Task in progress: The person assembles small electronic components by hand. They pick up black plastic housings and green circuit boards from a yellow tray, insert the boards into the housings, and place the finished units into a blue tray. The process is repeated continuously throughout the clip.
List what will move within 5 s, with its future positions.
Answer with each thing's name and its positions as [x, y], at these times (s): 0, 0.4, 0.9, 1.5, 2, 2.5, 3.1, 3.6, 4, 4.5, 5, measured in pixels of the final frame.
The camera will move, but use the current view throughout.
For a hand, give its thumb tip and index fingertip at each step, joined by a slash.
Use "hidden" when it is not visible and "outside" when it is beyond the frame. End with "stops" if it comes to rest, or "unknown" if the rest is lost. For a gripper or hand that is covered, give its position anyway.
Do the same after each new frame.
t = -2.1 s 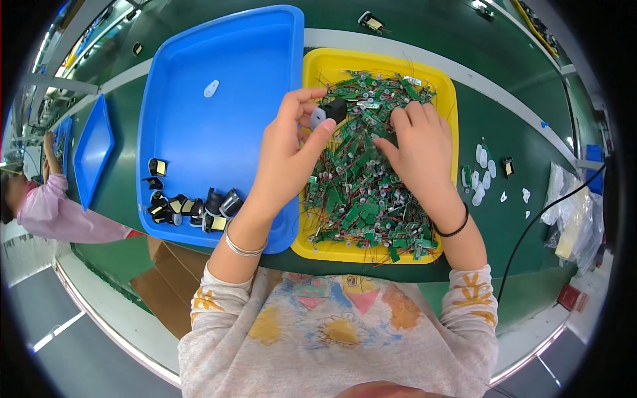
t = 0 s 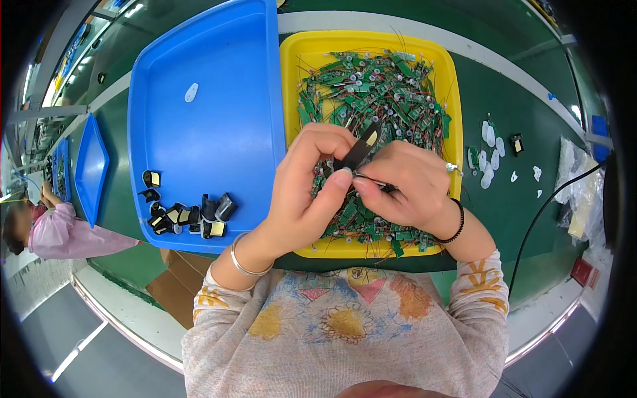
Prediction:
black plastic housing with grey cap: [357, 151] [357, 145] [356, 142] [352, 147] [324, 146] [334, 133] [337, 132] [336, 132] [339, 129] [347, 129] [344, 134]
green circuit board with wires: [372, 181] [363, 169] [363, 166] [368, 159] [351, 153] [358, 144] [358, 144] [355, 142] [355, 141] [351, 149] [349, 153]
left hand: [345, 174]/[346, 154] [346, 179]/[345, 157] [347, 169]/[337, 154] [358, 186]/[341, 139] [312, 133]/[311, 108] [333, 145]/[327, 106] [334, 140]/[334, 107] [346, 146]/[331, 105] [342, 147]/[330, 104] [346, 158]/[338, 110] [338, 158]/[342, 115]
right hand: [353, 180]/[367, 171] [359, 173]/[366, 160] [359, 169]/[365, 160] [367, 165]/[371, 148] [363, 161]/[361, 148] [367, 146]/[363, 136] [365, 142]/[366, 136] [364, 146]/[366, 139] [363, 144]/[358, 144] [358, 155]/[365, 149] [357, 159]/[364, 152]

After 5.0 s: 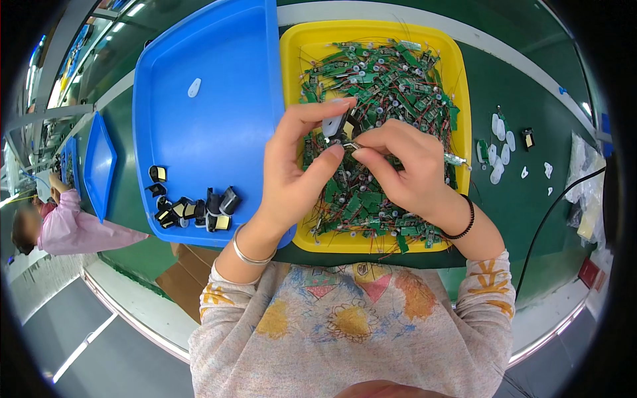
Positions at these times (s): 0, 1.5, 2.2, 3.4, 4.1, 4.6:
black plastic housing with grey cap: [342, 126] outside hidden hidden hidden hidden
black plastic housing with grey cap: [230, 201] [290, 96] [335, 111] [323, 110] [330, 126] [319, 139]
green circuit board with wires: hidden hidden [368, 125] [353, 152] [347, 150] [355, 154]
left hand: [338, 151]/[341, 107] [321, 107]/[310, 83] [344, 143]/[336, 116] [322, 140]/[321, 120] [344, 160]/[323, 136] [339, 165]/[314, 96]
right hand: [359, 152]/[365, 145] [387, 94]/[379, 79] [387, 121]/[397, 109] [365, 159]/[372, 158] [355, 151]/[351, 141] [352, 162]/[345, 145]

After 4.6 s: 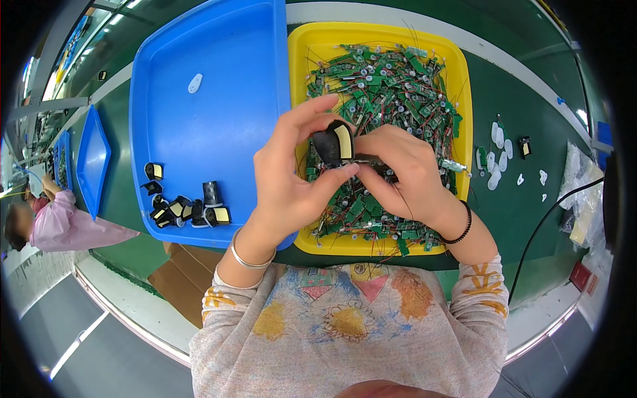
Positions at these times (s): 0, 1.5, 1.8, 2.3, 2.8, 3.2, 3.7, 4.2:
black plastic housing with grey cap: [334, 144] [361, 136] [361, 137] [366, 140] [326, 161] outside outside outside
green circuit board with wires: [364, 159] [370, 145] [369, 149] [356, 155] [362, 159] hidden hidden hidden
black plastic housing with grey cap: [212, 193] [212, 193] [212, 193] [212, 193] [212, 193] [212, 193] [246, 152] [306, 96]
left hand: [347, 169]/[328, 99] [362, 157]/[344, 116] [360, 162]/[340, 116] [349, 160]/[344, 119] [345, 168]/[336, 129] [211, 202]/[188, 192] [269, 165]/[243, 158] [313, 93]/[304, 101]
right hand: [360, 166]/[355, 149] [378, 149]/[380, 136] [375, 152]/[370, 143] [361, 164]/[370, 157] [371, 167]/[370, 163] outside [390, 76]/[387, 61] [348, 85]/[349, 68]

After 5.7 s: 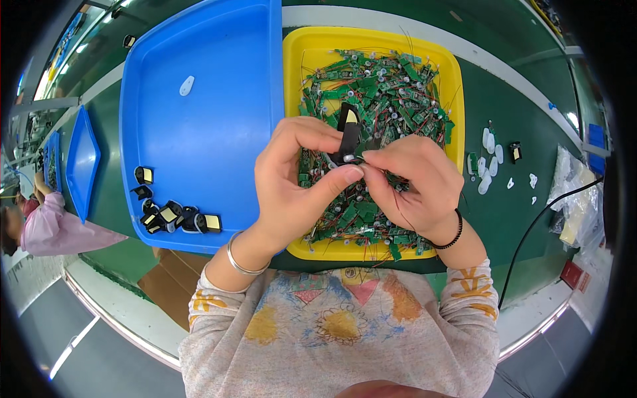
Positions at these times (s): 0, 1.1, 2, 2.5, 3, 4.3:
black plastic housing with grey cap: [347, 134] [358, 154] [347, 138] [338, 143] [343, 142] [342, 147]
green circuit board with wires: [366, 160] [363, 178] [358, 159] [363, 157] [366, 154] [346, 164]
left hand: [356, 173]/[336, 149] [347, 183]/[341, 163] [349, 169]/[340, 136] [343, 155]/[335, 110] [353, 163]/[337, 115] [339, 173]/[347, 122]
right hand: [368, 161]/[375, 155] [357, 179]/[362, 170] [362, 167]/[365, 147] [371, 164]/[371, 145] [375, 160]/[376, 140] [355, 172]/[363, 165]

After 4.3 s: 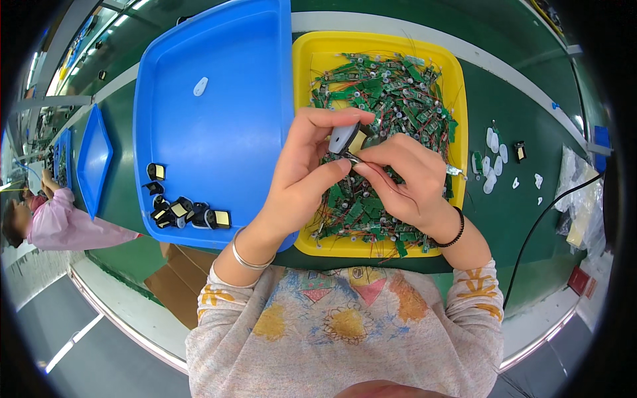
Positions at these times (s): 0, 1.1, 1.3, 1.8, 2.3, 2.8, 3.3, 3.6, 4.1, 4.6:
black plastic housing with grey cap: [347, 139] [390, 5] [380, 2] [372, 0] [372, 0] [372, 0] [372, 0] [372, 0] hidden hidden
black plastic housing with grey cap: hidden hidden [212, 199] [286, 134] [323, 121] [353, 149] [351, 117] [354, 125] [355, 130] [358, 139]
green circuit board with wires: hidden hidden hidden hidden hidden [385, 167] [364, 142] [374, 151] [365, 151] [370, 155]
black housing with yellow pad: hidden hidden [168, 173] [179, 131] stops
left hand: [345, 166]/[352, 117] [218, 214]/[181, 197] [228, 196]/[211, 187] [293, 125]/[297, 126] [325, 123]/[326, 104] [350, 146]/[352, 128] [351, 144]/[352, 126] [355, 159]/[354, 137] [349, 151]/[347, 135] [367, 171]/[349, 138]
right hand: [361, 166]/[368, 159] [400, 12]/[402, 7] [400, 30]/[397, 10] [418, 95]/[421, 82] [406, 106]/[418, 108] [398, 135]/[383, 117] [398, 143]/[377, 123] [398, 139]/[371, 130] [373, 163]/[362, 142] [379, 159]/[381, 143]

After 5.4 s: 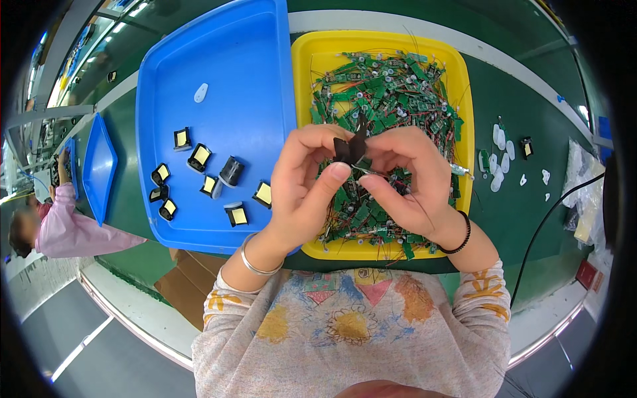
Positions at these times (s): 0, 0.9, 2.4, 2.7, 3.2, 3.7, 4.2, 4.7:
black plastic housing with grey cap: [351, 147] [355, 147] [350, 143] [350, 142] [353, 145] [350, 153] outside hidden
green circuit board with wires: [362, 167] [369, 173] [374, 151] [368, 153] [363, 168] [364, 169] hidden hidden
black plastic housing with grey cap: [231, 171] [231, 171] [231, 171] [231, 171] [231, 171] [231, 171] [231, 171] [276, 150]
left hand: [348, 170]/[339, 142] [347, 173]/[341, 145] [355, 155]/[346, 117] [354, 158]/[345, 117] [355, 172]/[357, 124] [351, 183]/[345, 135] [226, 182]/[207, 161] [275, 148]/[280, 146]
right hand: [367, 175]/[373, 146] [368, 180]/[370, 158] [382, 153]/[383, 145] [375, 158]/[372, 154] [367, 174]/[375, 170] [370, 176]/[372, 165] outside [406, 69]/[402, 58]

